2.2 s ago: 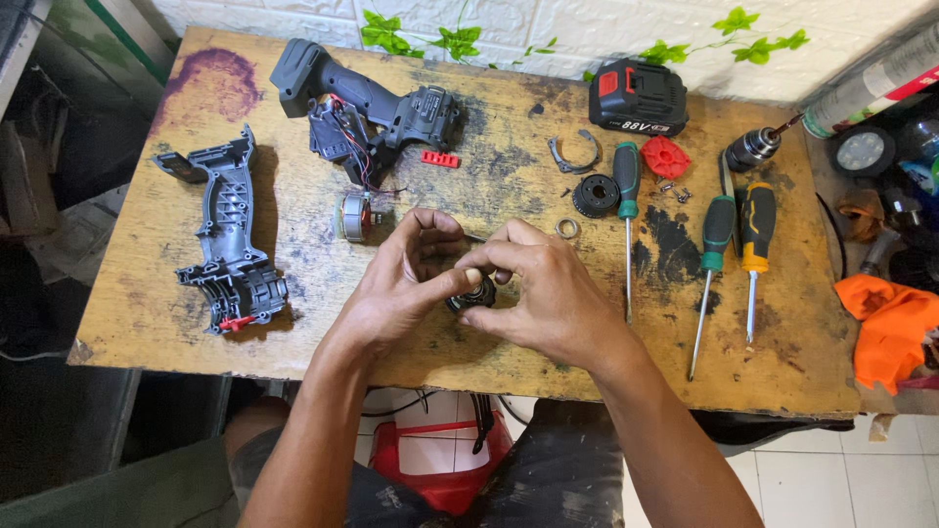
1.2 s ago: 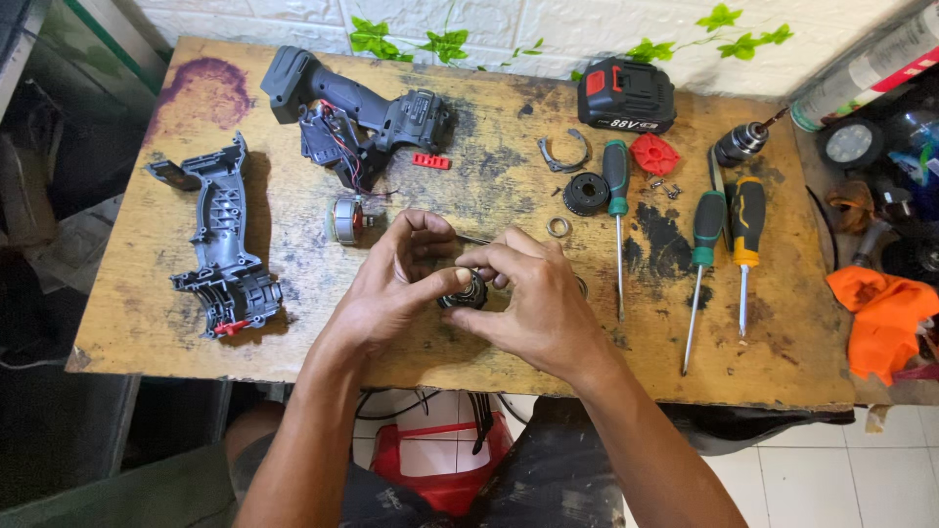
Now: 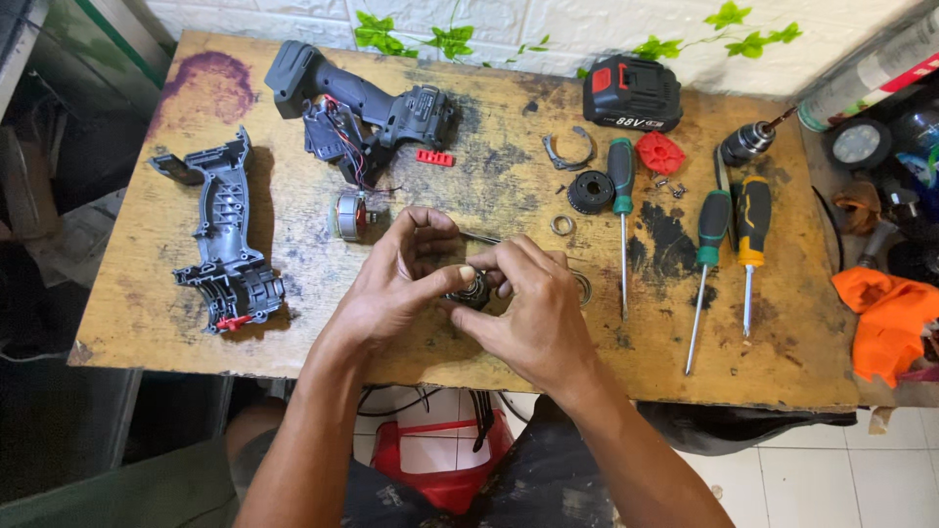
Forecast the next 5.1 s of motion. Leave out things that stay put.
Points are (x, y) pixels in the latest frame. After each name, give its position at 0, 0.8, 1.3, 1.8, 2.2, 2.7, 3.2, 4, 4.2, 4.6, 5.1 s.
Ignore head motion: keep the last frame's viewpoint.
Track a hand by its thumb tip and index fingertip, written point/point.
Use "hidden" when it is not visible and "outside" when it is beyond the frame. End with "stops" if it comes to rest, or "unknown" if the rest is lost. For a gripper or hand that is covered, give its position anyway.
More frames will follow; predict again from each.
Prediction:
white drill gearbox with black ring: (468, 289) (467, 290) (466, 293) (468, 293) (467, 292) (465, 295) (460, 295) (451, 297) stops
left hand: (464, 271)/(444, 225) (475, 273)/(451, 227) (475, 275)/(450, 227) (478, 276)/(454, 229) (477, 275)/(453, 228) (471, 278)/(452, 233) (473, 278)/(455, 231) (449, 292)/(453, 249) (463, 338)/(449, 258) (469, 329)/(459, 262) (470, 329)/(454, 270)
right hand: (446, 305)/(472, 266) (461, 310)/(460, 261) (467, 309)/(451, 253) (469, 317)/(461, 259) (509, 286)/(492, 256) (475, 284)/(459, 274) (476, 283)/(458, 270) (460, 294)/(470, 301) (455, 293)/(463, 295) (454, 303)/(460, 297) (448, 305)/(462, 297)

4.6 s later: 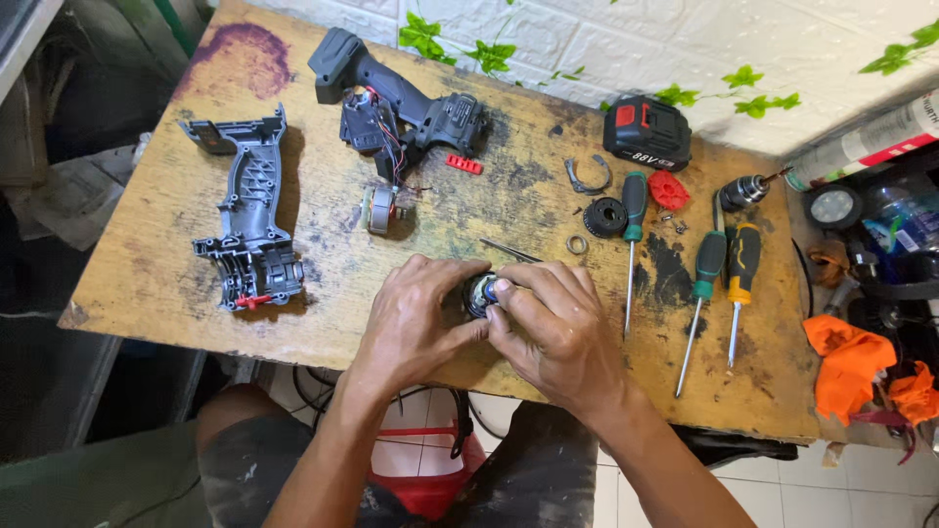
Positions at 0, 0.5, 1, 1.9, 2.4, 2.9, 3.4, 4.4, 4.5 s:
white drill gearbox with black ring: (478, 295) (478, 294) (479, 295) (479, 296) (483, 297) (495, 314) (497, 319) (524, 318) (529, 320)
left hand: (490, 333)/(489, 267) (490, 333)/(481, 275) (494, 334)/(480, 278) (492, 333)/(475, 282) (479, 329)/(482, 260) (507, 300)/(511, 297) (536, 328)/(529, 317) (555, 337)/(525, 286) (562, 338)/(536, 286)
right hand: (491, 305)/(499, 301) (485, 306)/(500, 301) (486, 305)/(500, 304) (487, 309)/(498, 304) (497, 314)/(501, 304) (511, 308)/(508, 305) (528, 356)/(530, 280) (533, 318)/(533, 305) (538, 326)/(540, 307)

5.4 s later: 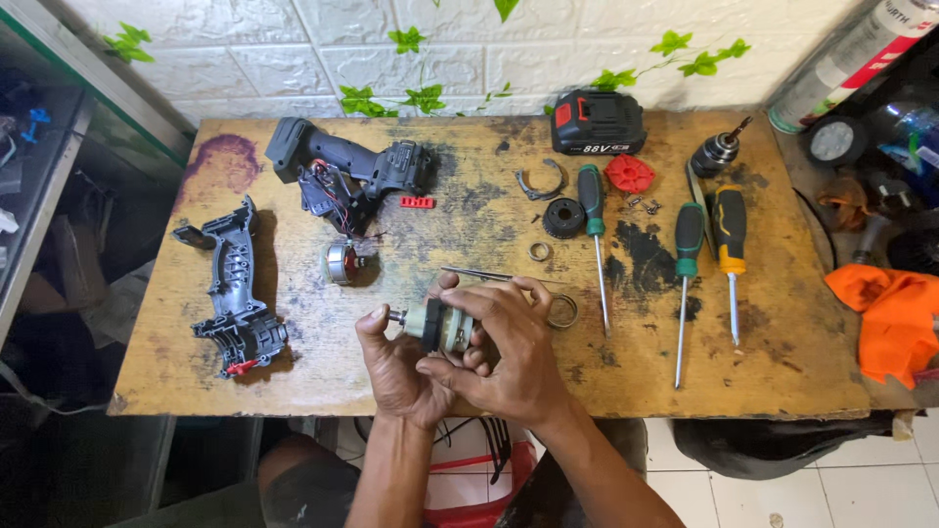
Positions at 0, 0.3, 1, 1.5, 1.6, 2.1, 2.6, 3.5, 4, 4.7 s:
white drill gearbox with black ring: (437, 324) (424, 334) (404, 354) (381, 375) (385, 384) (390, 388) (387, 390) (419, 365) (431, 355) (424, 364)
left hand: (385, 313)/(455, 281) (374, 319)/(446, 281) (363, 329)/(439, 288) (344, 345)/(421, 302) (353, 349)/(419, 316) (365, 359)/(429, 315) (365, 367)/(422, 319) (364, 347)/(428, 311) (419, 347)/(441, 308) (401, 330)/(439, 308)
right hand: (419, 364)/(443, 294) (408, 367)/(423, 302) (384, 390)/(420, 337) (359, 424)/(394, 344) (358, 430)/(402, 367) (363, 414)/(384, 373) (348, 413)/(384, 367) (397, 391)/(418, 334) (434, 372)/(426, 335) (416, 419)/(405, 343)

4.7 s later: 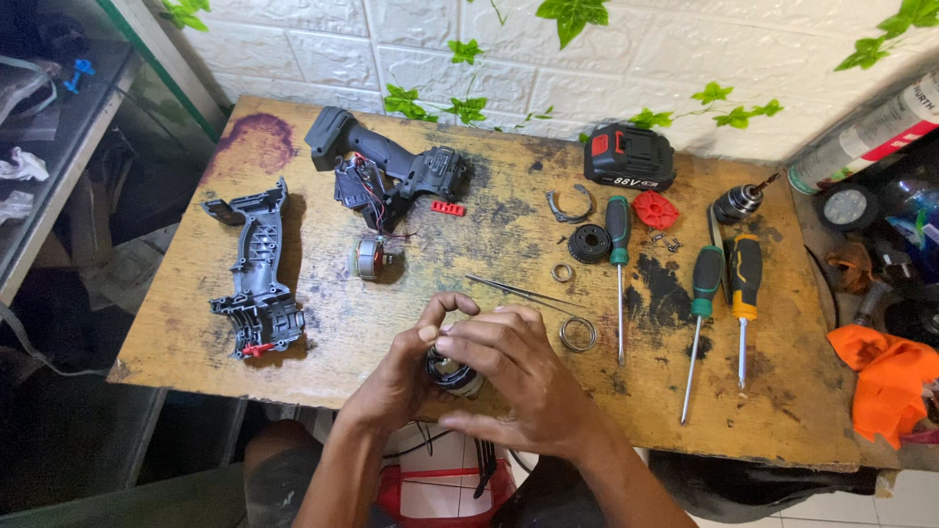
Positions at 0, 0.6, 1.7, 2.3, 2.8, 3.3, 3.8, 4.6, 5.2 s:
white drill gearbox with black ring: (453, 368) (441, 367) (451, 341) (439, 346) (442, 355) (453, 348) (485, 339) (472, 339) (462, 345)
left hand: (433, 332)/(467, 315) (423, 312)/(489, 310) (386, 333)/(450, 301) (366, 337)/(446, 313) (375, 359)/(459, 327) (444, 361)/(423, 280) (500, 381)/(478, 290) (489, 363)/(475, 310) (479, 362)/(476, 327)
right hand: (441, 422)/(442, 346) (428, 410)/(433, 351) (437, 377)/(468, 316) (432, 382)/(465, 320) (451, 393)/(473, 327) (462, 379)/(471, 316) (525, 361)/(488, 330) (465, 367)/(487, 300) (444, 364)/(461, 310)

